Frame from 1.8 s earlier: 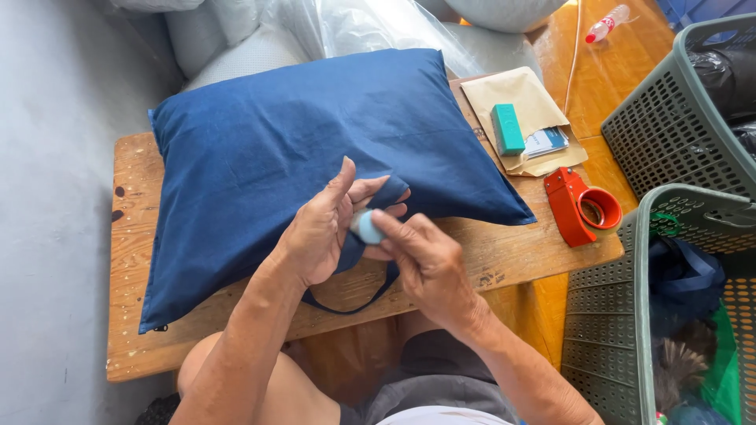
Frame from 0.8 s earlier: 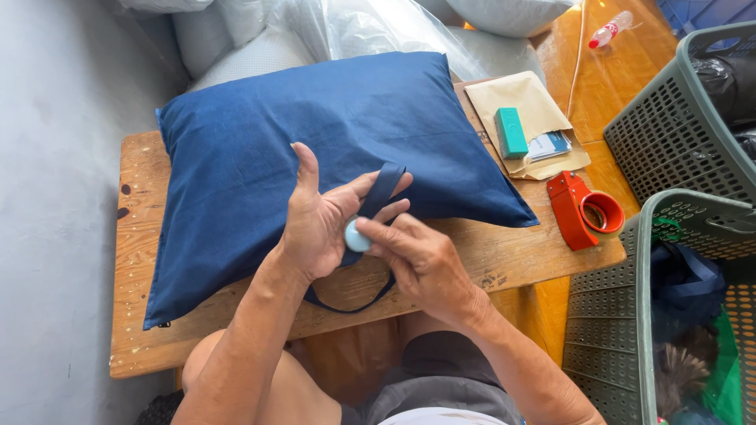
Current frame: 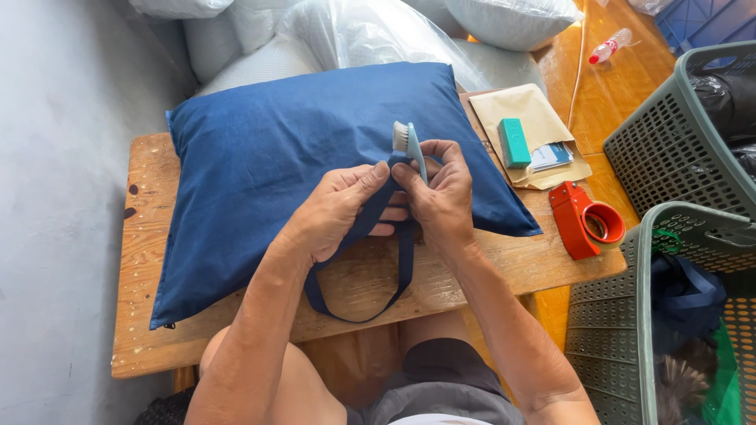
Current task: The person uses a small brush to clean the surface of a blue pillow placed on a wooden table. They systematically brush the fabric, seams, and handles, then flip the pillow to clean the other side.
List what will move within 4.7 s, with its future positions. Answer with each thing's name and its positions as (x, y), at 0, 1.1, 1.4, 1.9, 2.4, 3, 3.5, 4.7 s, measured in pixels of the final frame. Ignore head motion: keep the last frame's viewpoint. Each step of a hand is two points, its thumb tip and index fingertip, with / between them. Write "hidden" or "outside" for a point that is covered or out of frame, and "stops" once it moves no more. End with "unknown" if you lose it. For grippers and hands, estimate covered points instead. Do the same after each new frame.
small light blue brush: (412, 148) (351, 222) (397, 162) (391, 142) (346, 193) (352, 166) (332, 168) (306, 225)
left hand: (389, 163)/(410, 179) (362, 148)/(379, 142) (348, 124)/(395, 141) (374, 153)/(380, 155) (374, 143)/(380, 142) (368, 136)/(378, 131) (355, 130)/(359, 115) (350, 125)/(348, 117)
right hand: (395, 163)/(414, 147) (357, 230)/(344, 213) (384, 173)/(405, 153) (386, 153)/(413, 136) (352, 199)/(341, 191) (364, 180)/(354, 170) (344, 184)/(332, 166) (319, 241)/(300, 224)

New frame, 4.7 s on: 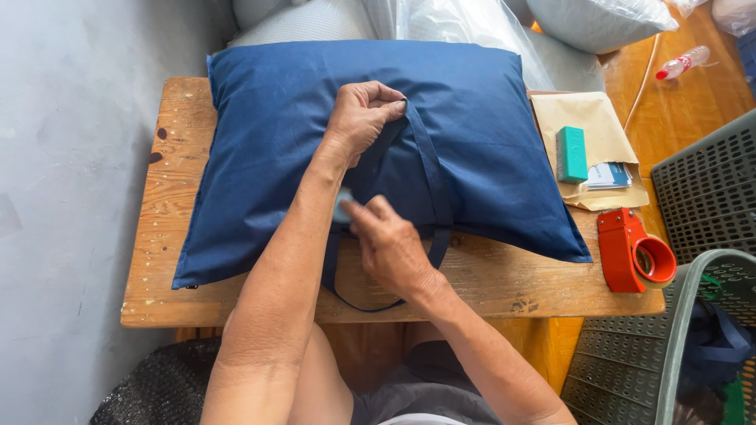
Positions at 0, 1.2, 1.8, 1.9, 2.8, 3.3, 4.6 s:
pillow in blue carry bag: (372, 149) (369, 144) (368, 153) (365, 154) (354, 151) (360, 149) (359, 148)
small light blue brush: (345, 207) (355, 176) (356, 171) (372, 135) (359, 138) (363, 145) (317, 151)
left hand: (406, 104)/(405, 94) (411, 104)/(407, 98) (344, 193)/(330, 178) (345, 194)/(331, 180) (332, 161)/(342, 172) (334, 173)/(341, 179) (299, 128)/(286, 120)
right hand: (355, 226)/(338, 205) (383, 189)/(354, 168) (378, 183)/(352, 170) (390, 156)/(372, 139) (371, 158)/(359, 126) (383, 162)/(366, 143) (337, 155)/(314, 151)

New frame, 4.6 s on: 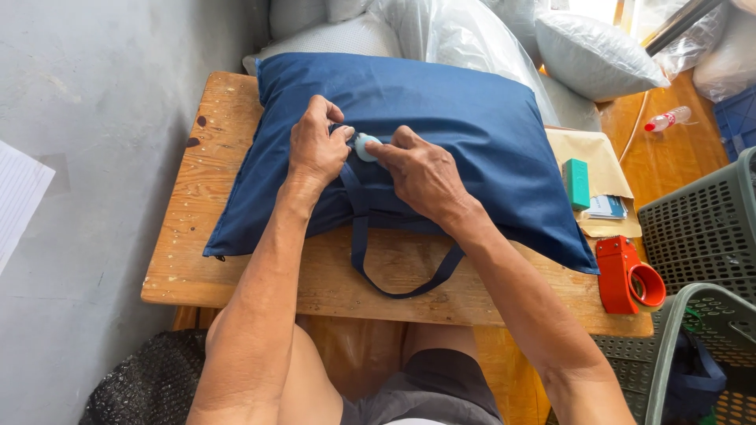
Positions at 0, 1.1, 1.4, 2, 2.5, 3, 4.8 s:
pillow in blue carry bag: (399, 151) (395, 149) (407, 155) (414, 159) (417, 159) (413, 155) (411, 201)
small light blue brush: (369, 148) (484, 233) (480, 225) (468, 235) (611, 271) (554, 277) (674, 319)
left hand: (348, 127)/(338, 118) (345, 124)/(343, 119) (467, 182)/(450, 164) (455, 203)/(449, 195) (441, 207)/(421, 168) (383, 182)/(391, 136) (131, 11)/outside
right hand: (386, 153)/(366, 148) (493, 245)/(486, 222) (483, 235)/(484, 216) (474, 250)/(474, 231) (592, 260)/(597, 266) (528, 270)/(533, 280) (634, 288)/(645, 294)

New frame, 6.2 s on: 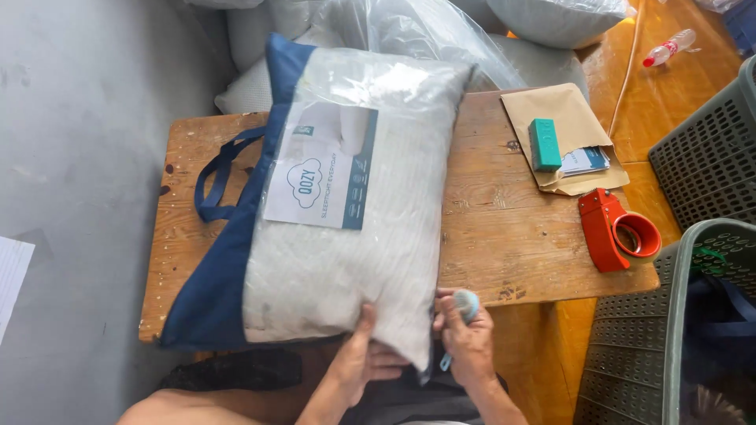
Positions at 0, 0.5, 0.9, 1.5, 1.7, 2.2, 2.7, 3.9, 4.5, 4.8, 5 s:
pillow in blue carry bag: (331, 201) (339, 149) (353, 149) (353, 159) (349, 157) (349, 159) stops
small light blue brush: (462, 316) (493, 207) (521, 201) (332, 320) (296, 331) (303, 329) (323, 322) (340, 316) (341, 335) (334, 324) (340, 323)
left hand: (361, 306)/(400, 329) (426, 204)/(441, 234) (279, 317)/(301, 306) (309, 324)/(296, 319) (310, 321)/(298, 319) (319, 321)/(313, 318) (324, 322)/(316, 315) (314, 322)/(319, 301) (315, 325)/(316, 308) (322, 320)/(317, 307) (320, 319)/(317, 308)
right hand: (449, 297)/(449, 294) (472, 202)/(487, 206) (506, 194)/(524, 196) (343, 326)/(331, 309) (314, 334)/(295, 326) (318, 333)/(299, 318) (334, 332)/(319, 315) (348, 323)/(338, 306) (351, 332)/(340, 323) (344, 332)/(330, 321) (351, 332)/(337, 320)

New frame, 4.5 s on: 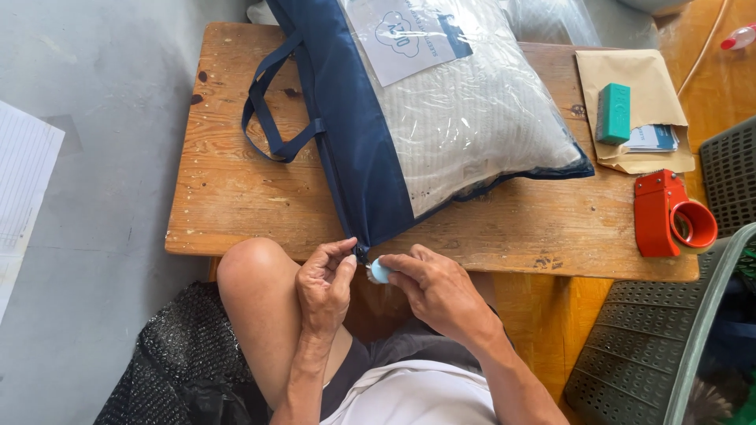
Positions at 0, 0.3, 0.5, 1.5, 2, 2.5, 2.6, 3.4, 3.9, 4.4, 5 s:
small light blue brush: (382, 272) (375, 261) (381, 260) (387, 273) (411, 261) (375, 241) (375, 246) (365, 256) (379, 270) (385, 246) (342, 294)
left hand: (352, 259)/(356, 242) (359, 255)/(356, 241) (358, 254)/(356, 242) (360, 252)/(366, 243) (366, 257)/(366, 244) (356, 247)/(362, 247) (356, 246)/(362, 246) (349, 262)/(363, 240) (354, 256)/(350, 234) (346, 253)/(344, 242) (328, 245)/(348, 247)
right hand: (393, 270)/(382, 260) (384, 269)/(371, 257) (392, 270)/(379, 256) (398, 281)/(384, 267) (413, 268)/(405, 253) (385, 252)/(374, 238) (384, 252)/(374, 238) (378, 263)/(366, 249) (385, 277)/(374, 258) (384, 257)/(379, 235) (356, 296)/(345, 278)

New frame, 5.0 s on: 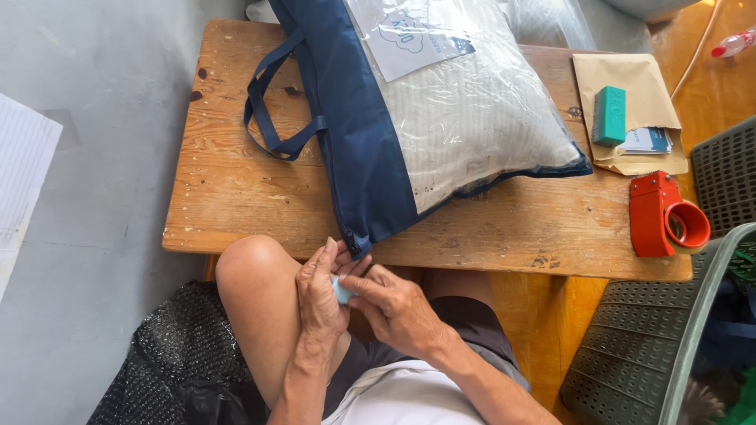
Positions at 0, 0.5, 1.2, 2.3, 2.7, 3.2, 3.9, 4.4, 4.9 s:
pillow in blue carry bag: (423, 89) (421, 89) (419, 87) (416, 86) (417, 89) (417, 87) (412, 90) (410, 92) (408, 97)
small light blue brush: (345, 289) (348, 262) (355, 267) (437, 226) (433, 234) (437, 232) (373, 243) (401, 233) (391, 236)
left hand: (329, 241)/(350, 244) (318, 245)/(342, 247) (354, 258)/(349, 243) (332, 248)/(327, 252) (343, 245)/(344, 250) (350, 240)/(363, 239) (347, 249)/(353, 261) (345, 243)/(354, 257) (360, 239)/(364, 244)
right hand: (359, 291)/(347, 273) (354, 273)/(343, 257) (365, 261)/(352, 251) (436, 236)/(442, 215) (435, 240)/(438, 220) (439, 239)/(443, 218) (375, 251)/(375, 228) (399, 240)/(400, 221) (396, 245)/(397, 224)

